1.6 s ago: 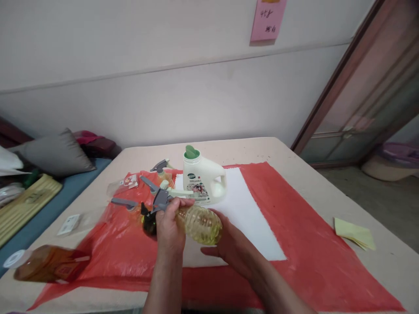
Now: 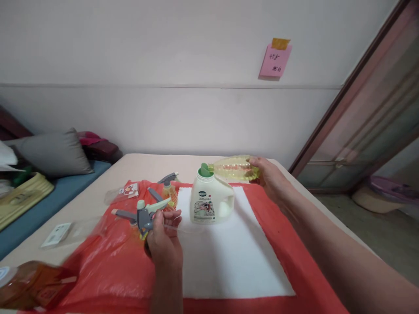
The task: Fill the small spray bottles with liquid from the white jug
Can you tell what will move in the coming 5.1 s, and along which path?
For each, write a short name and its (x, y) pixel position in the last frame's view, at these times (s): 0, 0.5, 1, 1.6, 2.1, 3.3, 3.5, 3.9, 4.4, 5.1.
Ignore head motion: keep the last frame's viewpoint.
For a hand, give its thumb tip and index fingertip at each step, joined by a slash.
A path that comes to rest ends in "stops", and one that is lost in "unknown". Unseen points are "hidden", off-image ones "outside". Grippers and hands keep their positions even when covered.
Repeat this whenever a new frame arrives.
clear yellow spray bottle body: (237, 169) (227, 152) (217, 149) (228, 148) (249, 226) (225, 240) (228, 239) (225, 240) (220, 243) (222, 243)
grey trigger spray head with tube: (147, 216) (143, 216) (141, 216) (142, 216) (136, 222) (180, 222) (182, 220) (179, 221) (179, 220) (179, 217)
left hand: (159, 210)/(169, 216) (157, 210)/(166, 216) (155, 210)/(164, 216) (156, 209)/(165, 215) (148, 212)/(165, 217) (192, 216)/(203, 222) (196, 216)/(205, 221) (199, 217)/(205, 220) (197, 218)/(206, 219) (194, 214)/(204, 218)
right hand: (250, 159)/(247, 161) (227, 140)/(234, 141) (210, 135)/(220, 132) (230, 133)/(236, 134) (263, 219)/(252, 218) (245, 235)/(234, 230) (247, 235)/(236, 228) (244, 237)/(233, 233) (238, 238)/(230, 239) (236, 248)/(234, 239)

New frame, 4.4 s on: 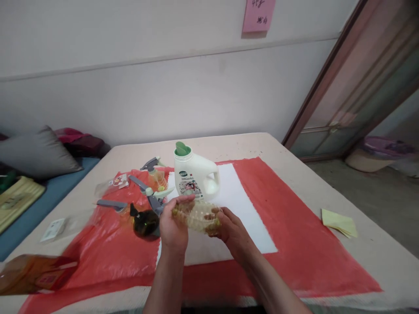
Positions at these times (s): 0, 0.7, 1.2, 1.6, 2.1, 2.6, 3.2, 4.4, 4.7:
clear yellow spray bottle body: (200, 217) (201, 217) (193, 221) (198, 225) (195, 224) (191, 221) (184, 217) (180, 219) (177, 218)
grey trigger spray head with tube: (156, 201) (157, 199) (149, 200) (160, 197) (154, 197) (151, 197) (160, 196) (171, 196) (170, 198)
left hand: (174, 198)/(185, 197) (172, 194)/(184, 197) (166, 198)/(173, 203) (176, 198)/(182, 202) (170, 196)/(174, 201) (167, 196)/(172, 202) (176, 194)/(173, 195) (183, 202)/(173, 198) (179, 203)/(157, 192)
right hand: (217, 211)/(212, 213) (213, 220)/(215, 212) (209, 218)/(205, 209) (214, 210)/(201, 220) (208, 221)/(205, 211) (203, 231)/(201, 212) (199, 230)/(201, 217) stops

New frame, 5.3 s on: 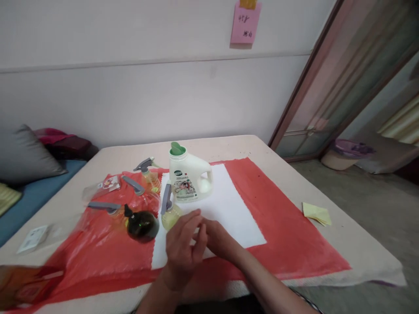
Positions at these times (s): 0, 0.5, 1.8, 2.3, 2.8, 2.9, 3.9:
left hand: (199, 226)/(202, 218) (208, 262)/(212, 260) outside/(177, 304) (177, 306)/(177, 301) (179, 293)/(176, 299) (179, 293)/(176, 300) (180, 296)/(178, 296)
right hand: (194, 234)/(192, 228) (209, 266)/(205, 254) (234, 313)/(235, 295) (234, 311)/(234, 289) unknown

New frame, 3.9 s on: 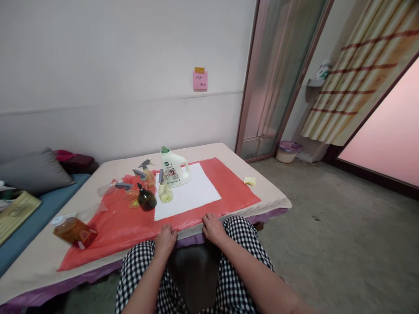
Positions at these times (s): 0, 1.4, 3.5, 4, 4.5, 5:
left hand: (174, 229)/(172, 232) (174, 231)/(173, 232) (131, 241)/(126, 241) (131, 242)/(127, 243) (131, 241)/(127, 248) (145, 224)/(140, 234)

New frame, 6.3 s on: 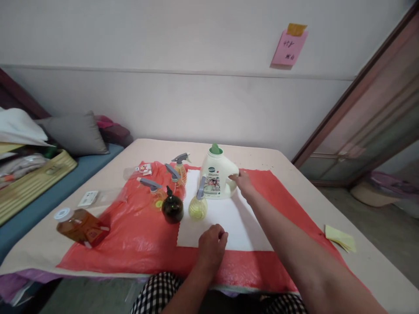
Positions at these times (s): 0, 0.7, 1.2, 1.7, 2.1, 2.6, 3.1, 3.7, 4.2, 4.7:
clear yellow spray bottle body: (198, 208) (198, 208) (198, 208) (198, 208) (198, 208) (209, 210) (209, 226) (212, 221) (212, 225) (216, 216)
grey trigger spray head with tube: (202, 188) (202, 188) (202, 188) (202, 188) (202, 188) (198, 186) (201, 185) (202, 186) (191, 183) (183, 180)
white jug with green spout: (218, 175) (231, 180) stops
left hand: (224, 233)/(223, 240) (223, 231)/(222, 237) (216, 220)/(217, 240) (212, 216)/(216, 238) (204, 209)/(201, 215) (208, 193)/(206, 193) (207, 195)/(205, 195) (208, 194)/(206, 194) (198, 188)/(198, 187) (193, 186)/(189, 188)
right hand: (230, 171)/(231, 170) (245, 181)/(248, 177) (261, 216)/(252, 233) (257, 210)/(254, 237) (242, 208)/(237, 226) (235, 207)/(224, 213) (227, 227)/(213, 221) (217, 239)/(217, 211) (216, 242)/(218, 215) (216, 228)/(222, 208)

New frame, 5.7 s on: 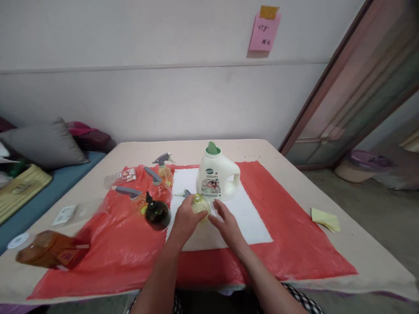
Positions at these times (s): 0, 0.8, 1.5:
white jug with green spout: (217, 174) (233, 182) (266, 194)
left hand: (204, 211)/(199, 198) (205, 208)/(200, 198) (241, 215)/(227, 205)
right hand: (209, 216)/(213, 200) (248, 167)/(236, 169) (252, 187)/(261, 189)

